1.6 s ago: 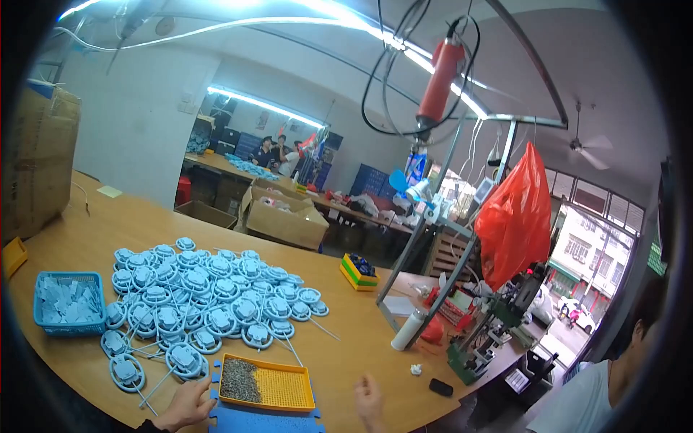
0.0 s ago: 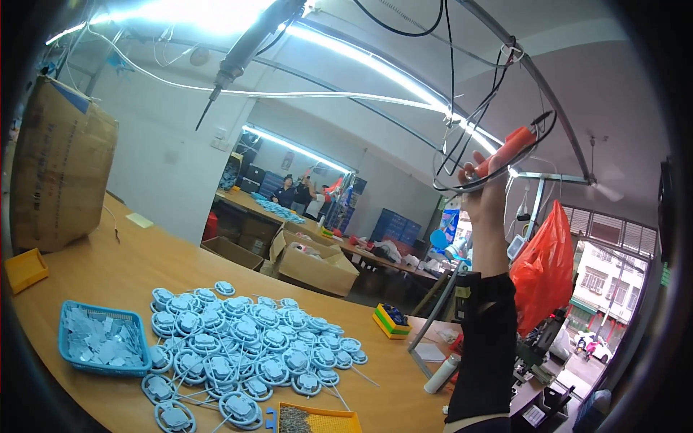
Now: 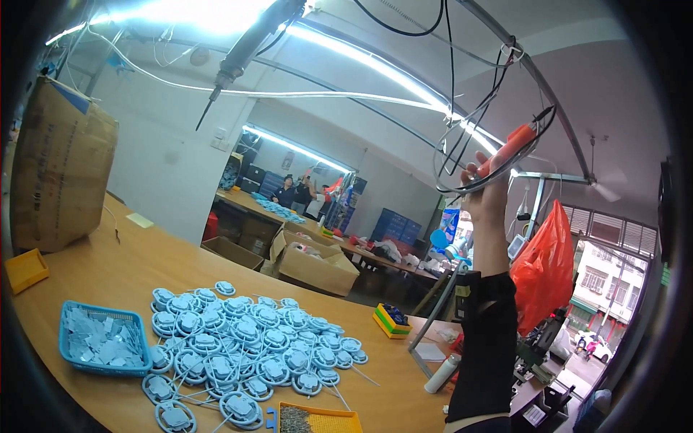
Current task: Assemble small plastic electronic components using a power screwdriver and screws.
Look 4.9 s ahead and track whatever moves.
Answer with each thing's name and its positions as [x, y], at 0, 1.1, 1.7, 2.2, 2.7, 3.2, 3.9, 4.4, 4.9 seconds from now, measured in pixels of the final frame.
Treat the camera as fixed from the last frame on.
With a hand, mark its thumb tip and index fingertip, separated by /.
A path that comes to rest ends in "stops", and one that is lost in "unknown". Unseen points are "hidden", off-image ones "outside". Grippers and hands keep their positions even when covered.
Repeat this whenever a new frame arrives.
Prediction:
orange power screwdriver: [502, 154] [555, 203] [521, 345] [421, 421] [408, 419] [397, 408] [405, 385] [390, 371] [404, 377]
light blue toy steering wheel with antenna: [239, 408] [239, 408] [239, 408] [239, 408] [237, 403] outside outside stops
left hand: outside outside outside outside [242, 415]/[225, 393] outside outside outside outside
right hand: [498, 156]/[497, 153] [538, 202]/[540, 198] [507, 345]/[510, 342] outside/[402, 424] outside/[379, 416] [368, 418]/[367, 407] [385, 396]/[384, 391] [377, 387]/[378, 382] [388, 390]/[385, 387]

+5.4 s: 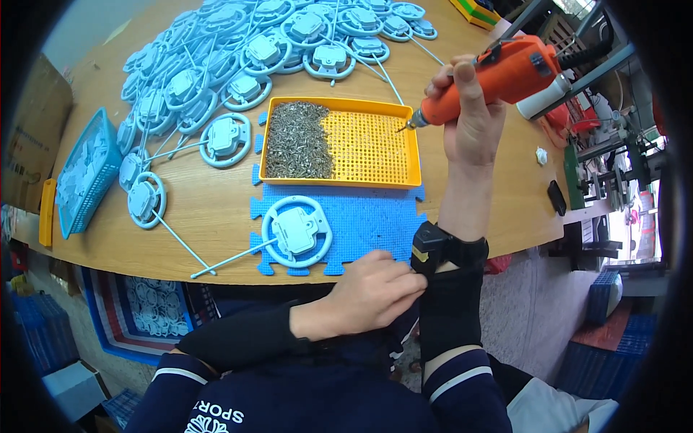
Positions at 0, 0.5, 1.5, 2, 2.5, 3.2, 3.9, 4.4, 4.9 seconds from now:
orange power screwdriver: [489, 80] [463, 73] [465, 92] [485, 136] [481, 141] [483, 141] [416, 181] [404, 178] [389, 163]
light blue toy steering wheel with antenna: [297, 231] [297, 231] [297, 231] [297, 223] [300, 232] [308, 229] [317, 224] stops
left hand: [418, 290]/[420, 284] [436, 298]/[450, 273] [394, 299]/[394, 289] [338, 249]/[335, 199] [324, 261]/[314, 211] [325, 255]/[315, 210] [337, 246]/[324, 196] [338, 247]/[325, 197] [335, 240]/[323, 194]
right hand: [465, 66]/[459, 63] [421, 60]/[428, 59] [415, 85]/[440, 63] [452, 132]/[457, 122] [454, 137]/[457, 126] [460, 135]/[458, 129] [389, 212]/[381, 165] [364, 202]/[368, 163] [332, 197]/[339, 165]

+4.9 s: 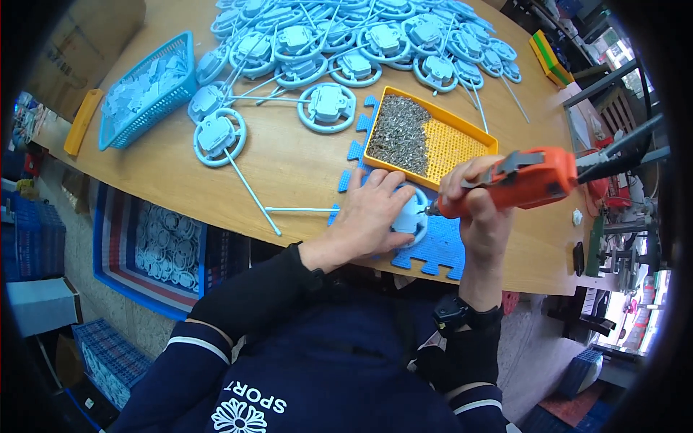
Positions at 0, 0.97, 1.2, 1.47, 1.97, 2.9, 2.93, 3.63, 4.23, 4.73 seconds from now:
orange power screwdriver: [509, 185] [531, 178] [528, 179] [560, 160] [549, 113] [530, 145] [530, 144] [535, 145] stops
light blue toy steering wheel with antenna: [397, 214] [360, 200] stops
left hand: [406, 236]/[412, 191] [454, 209]/[452, 195] [445, 225]/[445, 196] [433, 261]/[439, 245] [481, 327]/[513, 315] [436, 265]/[442, 250] [436, 262]/[442, 246] [434, 250]/[441, 240] [481, 349]/[489, 344] [470, 360]/[480, 352]
right hand: [473, 197]/[467, 172] [505, 191]/[486, 161] [490, 190]/[483, 158] [526, 134]/[531, 125] [488, 99]/[511, 103] [467, 138]/[478, 125] [466, 138]/[478, 126] [522, 155]/[524, 140] [537, 192]/[544, 193] [534, 181]/[538, 183]

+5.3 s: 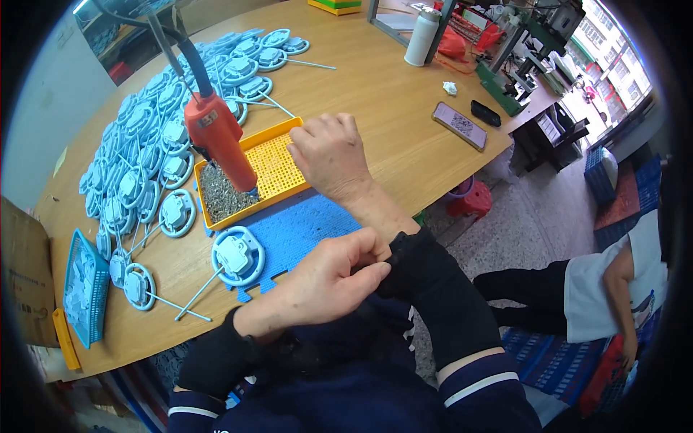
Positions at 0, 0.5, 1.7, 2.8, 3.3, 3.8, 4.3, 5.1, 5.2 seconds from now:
orange power screwdriver: [221, 141] [221, 141] [221, 141] [222, 135] [208, 119] [250, 117] [267, 119] [239, 139] [233, 145]
light blue toy steering wheel with antenna: [237, 255] [237, 255] [237, 255] [238, 257] [238, 258] [238, 258] [236, 252] [252, 240] [251, 239]
left hand: [388, 271]/[383, 266] [376, 236]/[362, 240] [366, 243]/[362, 248] [260, 272]/[228, 246] [254, 190]/[251, 186] [270, 219]/[270, 204] [251, 246]/[244, 226] [280, 257]/[250, 226] [279, 257]/[250, 226]
right hand: [292, 145]/[301, 143] [280, 146]/[288, 141] [302, 118]/[311, 114] [236, 163]/[234, 139] [226, 140]/[228, 125] [257, 145]/[264, 124] [275, 139]/[282, 126] [259, 145]/[263, 128] [255, 152]/[258, 135]

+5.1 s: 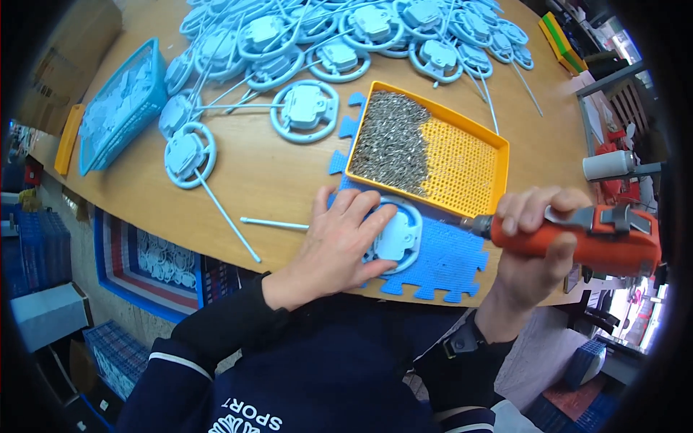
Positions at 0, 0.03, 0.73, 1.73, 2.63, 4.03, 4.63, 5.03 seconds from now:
orange power screwdriver: [574, 235] [569, 239] [550, 253] [545, 311] [571, 238] [584, 226] [502, 267] [481, 237]
light blue toy steering wheel with antenna: [388, 234] [388, 233] [343, 237] [343, 237] [267, 204] [212, 191] stops
light blue toy steering wheel with antenna: [304, 110] [304, 110] [309, 108] [394, 256] [279, 208] [272, 173] stops
light blue toy steering wheel with antenna: [189, 154] [189, 154] [189, 154] [189, 154] [189, 154] [338, 204] [365, 230] [364, 230]
left hand: [391, 263]/[393, 211] [391, 262]/[393, 211] [309, 127]/[306, 88] [395, 274]/[411, 229] [279, 230]/[284, 168] [292, 235]/[330, 207] [365, 259]/[364, 198] [366, 256]/[365, 201]
right hand: [558, 238]/[550, 192] [558, 251]/[546, 198] [548, 272]/[529, 198] [541, 326]/[527, 264] [566, 239]/[549, 199] [596, 238]/[566, 183] [472, 284]/[470, 204] [440, 251]/[439, 196]

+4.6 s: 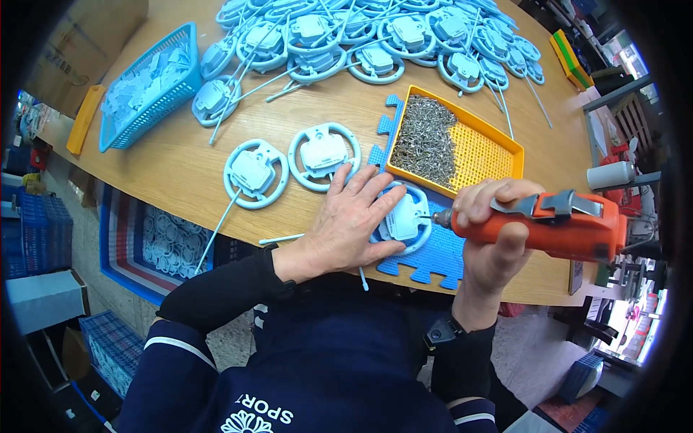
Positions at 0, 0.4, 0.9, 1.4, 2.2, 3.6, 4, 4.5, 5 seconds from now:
orange power screwdriver: [538, 224] [523, 202] [570, 199] [553, 212] [553, 230] [564, 192] [561, 168] [566, 183] [557, 182]
light blue toy steering wheel with antenna: [324, 156] [324, 156] [337, 139] [141, 206] hidden hidden hidden hidden hidden
light blue toy steering wheel with antenna: [400, 219] [398, 218] [360, 195] [181, 226] hidden hidden hidden hidden hidden
light blue toy steering wheel with antenna: [215, 101] [215, 101] [215, 101] [215, 101] [215, 101] [215, 101] [217, 96] [264, 168] [378, 215]
blue basket of small plastic covers: [151, 88] [151, 88] [151, 88] [151, 88] [151, 88] [150, 96] [136, 110] stops
left hand: [397, 247]/[401, 188] [398, 244]/[400, 191] [344, 218]/[357, 167] [183, 247]/[172, 208] [234, 234]/[230, 236] [148, 134]/[138, 137] [221, 106]/[213, 86] [269, 164]/[248, 152] [392, 229]/[368, 200]
right hand: [517, 239]/[506, 184] [492, 212]/[481, 178] [531, 200]/[521, 168] [557, 214]/[536, 178] [553, 235]/[542, 206] [554, 194]/[537, 165] [553, 164]/[537, 139] [561, 181]/[547, 159] [557, 186]/[536, 160]

